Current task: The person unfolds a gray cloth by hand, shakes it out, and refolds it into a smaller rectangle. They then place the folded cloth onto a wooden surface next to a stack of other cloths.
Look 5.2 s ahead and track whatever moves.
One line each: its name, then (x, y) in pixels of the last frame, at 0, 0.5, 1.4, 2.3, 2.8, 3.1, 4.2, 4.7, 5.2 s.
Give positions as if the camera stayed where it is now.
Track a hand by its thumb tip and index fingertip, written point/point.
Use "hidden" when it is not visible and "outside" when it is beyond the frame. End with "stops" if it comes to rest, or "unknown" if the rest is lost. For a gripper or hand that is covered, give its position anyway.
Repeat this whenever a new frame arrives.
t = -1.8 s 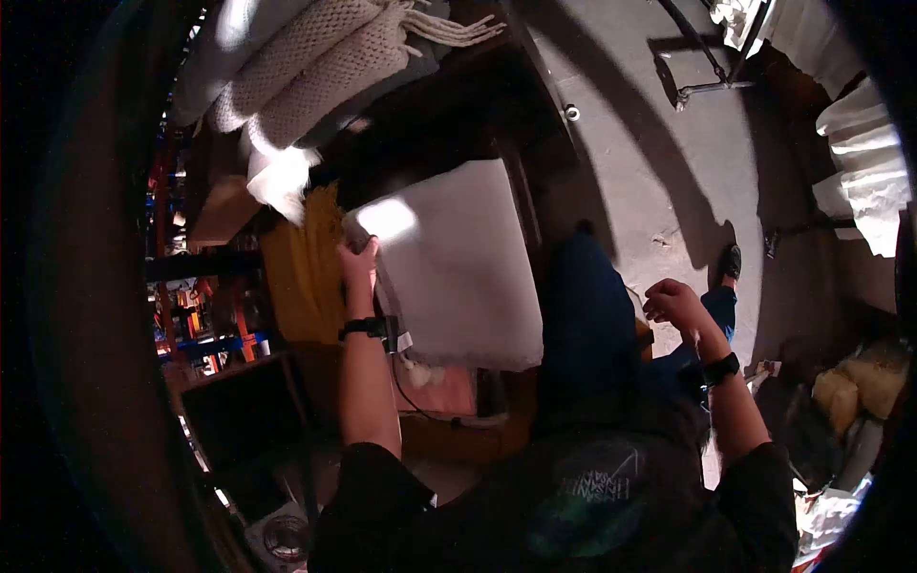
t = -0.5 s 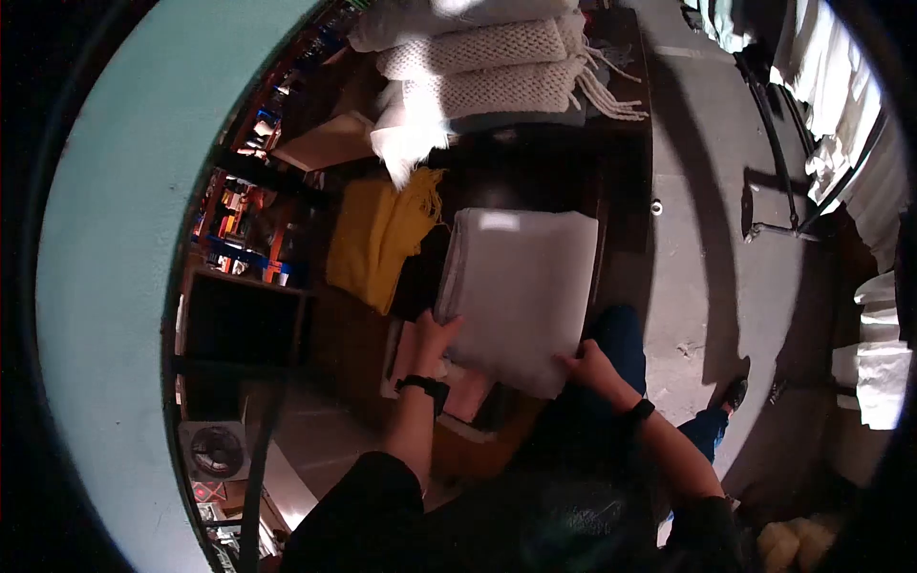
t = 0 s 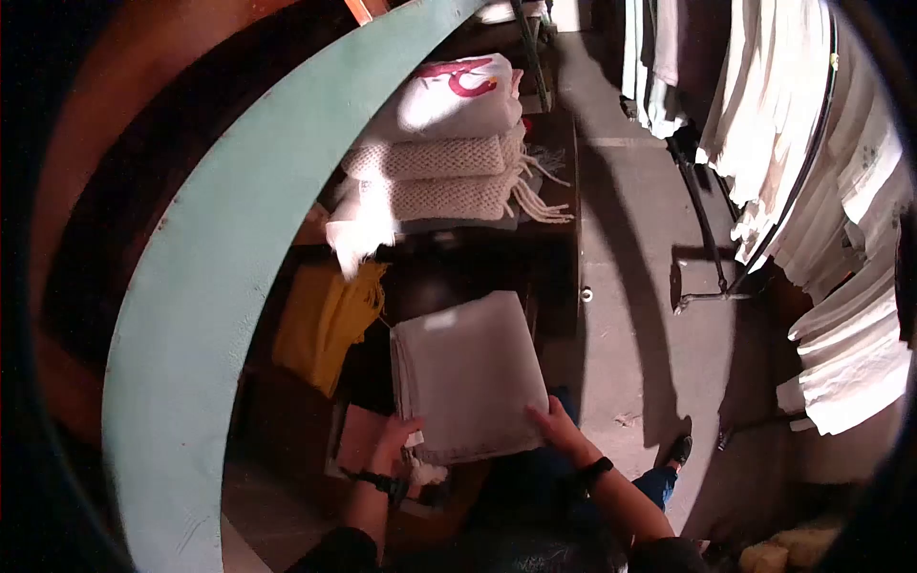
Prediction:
left hand: (421, 422)/(421, 413) (468, 415)/(447, 386) (482, 383)/(467, 380) (680, 212)/(669, 211) (696, 219)/(686, 220) (690, 240)/(681, 240) (636, 407)/(632, 408) (637, 389)/(633, 398) (551, 390)/(559, 403)
right hand: (531, 405)/(532, 401) (532, 375)/(539, 362) (733, 380)/(731, 384) (807, 343)/(799, 351) (828, 332)/(823, 353) (823, 403)/(813, 413) outside (737, 566)/(726, 562) (530, 320)/(528, 327)

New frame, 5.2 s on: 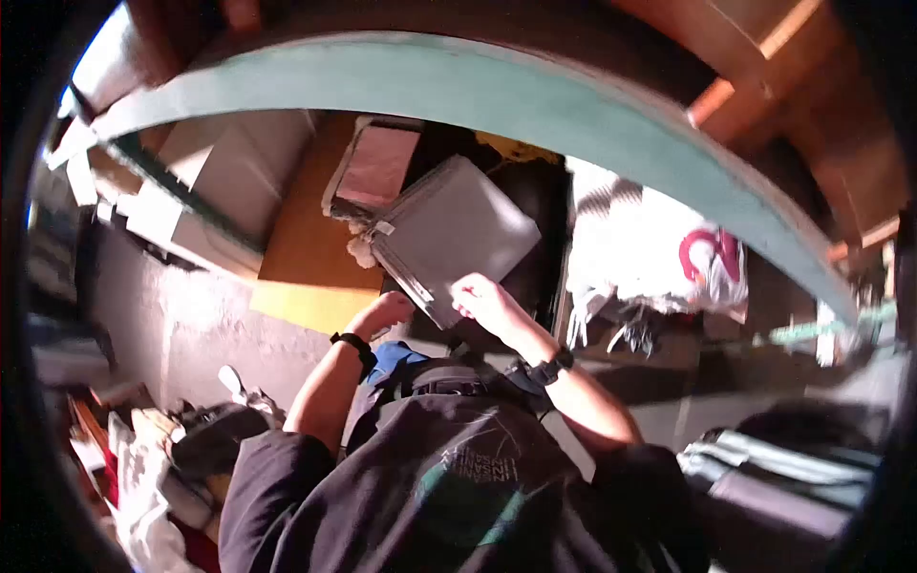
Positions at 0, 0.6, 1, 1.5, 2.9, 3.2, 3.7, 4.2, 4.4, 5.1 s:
gray cloth with white tassels: (454, 236) (451, 238) (438, 243) (427, 245) (364, 284) (366, 287) (314, 364) (284, 383) (256, 374) (305, 153)
left hand: (417, 311)/(407, 317) (416, 264)/(412, 270) (398, 268)/(397, 273) (373, 280)/(365, 283) (354, 360)/(349, 344) (354, 375)/(349, 367) (263, 425)/(254, 413) (192, 447)/(169, 414) (153, 423)/(128, 397) (164, 224)/(168, 195)
right hand: (457, 294)/(453, 292) (532, 326)/(529, 325) (516, 316)/(516, 319) (502, 273)/(512, 256) (404, 326)/(388, 318) (399, 323)/(388, 316) (387, 368)/(368, 362) (420, 339)/(409, 342) (433, 315)/(425, 318) (611, 113)/(605, 97)

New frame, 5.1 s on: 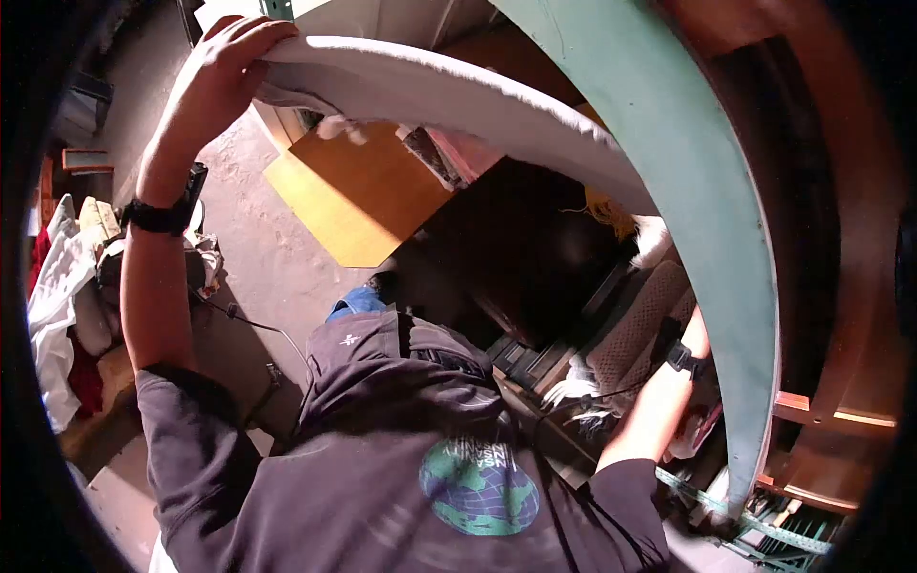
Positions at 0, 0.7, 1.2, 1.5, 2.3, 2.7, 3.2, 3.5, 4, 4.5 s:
gray cloth with white tassels: (470, 100) (434, 261) (428, 253) (452, 169) (422, 251) (416, 255) (403, 246) (404, 237) (403, 234) (420, 205)
left hand: (252, 58)/(285, 26) (307, 243)/(312, 245) (303, 232)/(312, 231) (322, 109)/(336, 96) (299, 226)/(304, 227) (301, 222)/(309, 220) (289, 216)/(298, 209) (298, 188)/(303, 186) (304, 182)/(309, 177) (289, 229)/(295, 224)
right hand: (721, 290)/(726, 273) (531, 351)/(534, 341) (555, 326)/(551, 317) (661, 243)/(658, 221) (525, 350)/(527, 342) (538, 327)/(538, 320) (544, 292)/(545, 283) (534, 251)/(535, 250) (520, 262)/(524, 258) (565, 265)/(576, 235)

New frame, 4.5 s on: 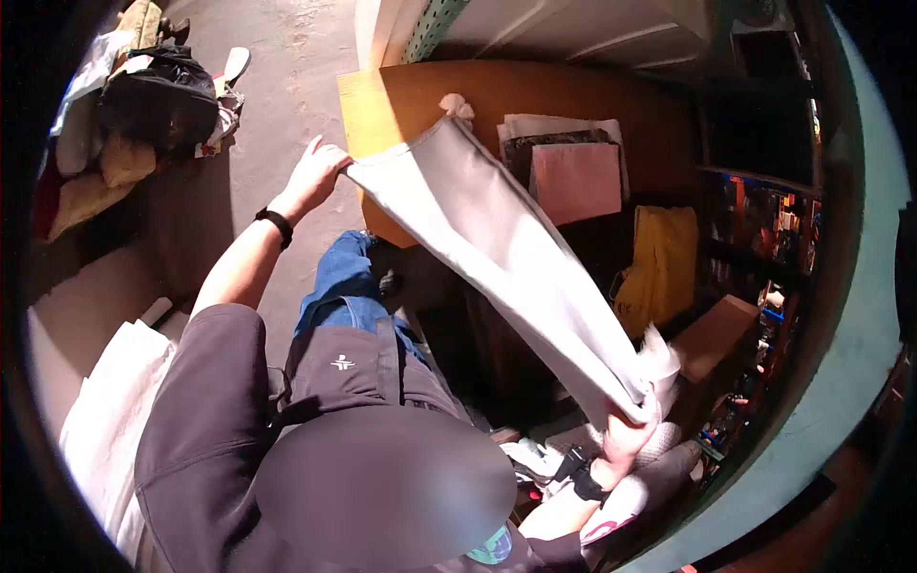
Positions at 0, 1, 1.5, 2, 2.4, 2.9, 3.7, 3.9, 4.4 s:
gray cloth with white tassels: (513, 258) (546, 471) (493, 474) (439, 494) (319, 400) (262, 353) (340, 391) (377, 415) (368, 363)
left hand: (339, 166)/(348, 163) (460, 396)/(481, 380) (413, 362)/(432, 356) (374, 323)/(415, 311) (338, 225)/(342, 221) (238, 233)/(241, 226) (276, 260)/(297, 247) (286, 248)/(300, 239) (247, 189)/(260, 185)
right hand: (606, 398)/(631, 381) outside/(630, 571) outside outside outside outside outside outside (523, 535)/(562, 523)

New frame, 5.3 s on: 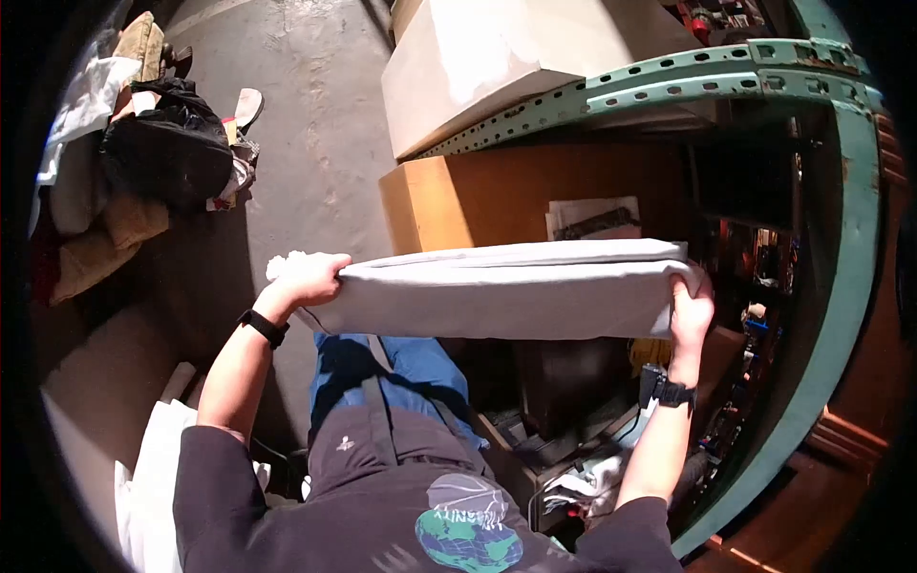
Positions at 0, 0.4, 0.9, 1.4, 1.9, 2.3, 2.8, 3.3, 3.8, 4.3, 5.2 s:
gray cloth with white tassels: (502, 291) (462, 208) (443, 225) (438, 219) (449, 223) (493, 204) (481, 207) (479, 209) (475, 201) (478, 202) (494, 209)
left hand: (329, 282)/(340, 277) (372, 225)/(372, 221) (329, 281)/(334, 275) (330, 257)/(336, 255) (318, 264)/(325, 259) (428, 198)/(431, 179) (426, 196)/(419, 192) (415, 225)/(417, 211) (426, 210)/(418, 187) (406, 211)/(398, 203) (407, 208)/(406, 199)
right hand: (676, 277)/(685, 260) (507, 207)/(524, 187) (525, 169)/(530, 154) (518, 148)/(523, 139) (536, 173)/(542, 173) (599, 161)/(615, 150) (540, 178)/(547, 158) (583, 163)/(576, 148) (555, 161)/(563, 149) (593, 161)/(597, 160) (605, 182)/(608, 176)

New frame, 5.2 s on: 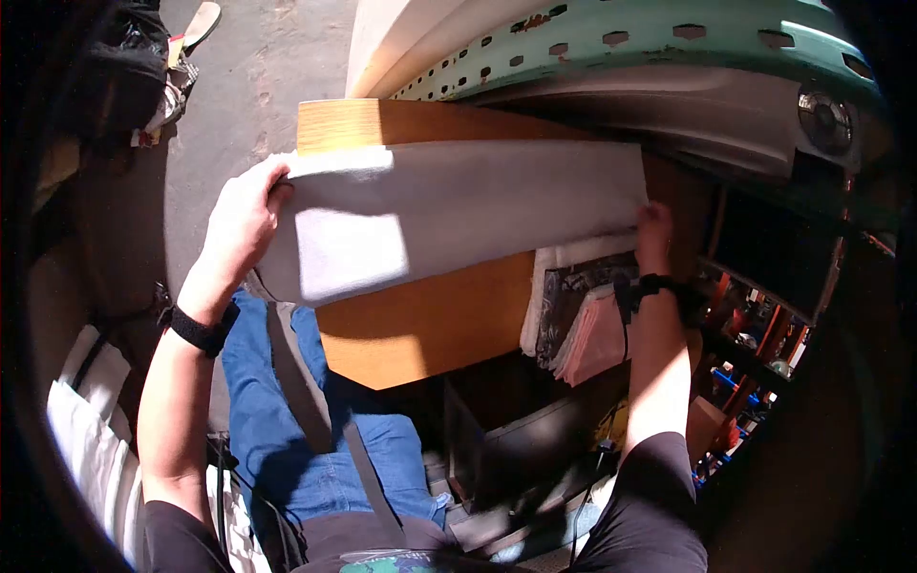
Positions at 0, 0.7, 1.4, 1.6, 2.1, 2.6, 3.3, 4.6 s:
gray cloth with white tassels: (456, 212) (425, 207) (430, 212) (436, 209) (517, 240) (513, 237) (430, 237) hidden
left hand: (284, 191)/(286, 172) (389, 279)/(411, 239) (368, 266)/(362, 210) (368, 266)/(363, 212) (387, 258)/(393, 206) (443, 302)/(437, 255) (350, 225)/(360, 202) unknown
right hand: (639, 207)/(646, 200) (519, 200)/(548, 171) (606, 195)/(617, 186) (646, 195)/(637, 191) (706, 287)/(706, 276) (705, 316)/(721, 295) (528, 308)/(509, 294) unknown

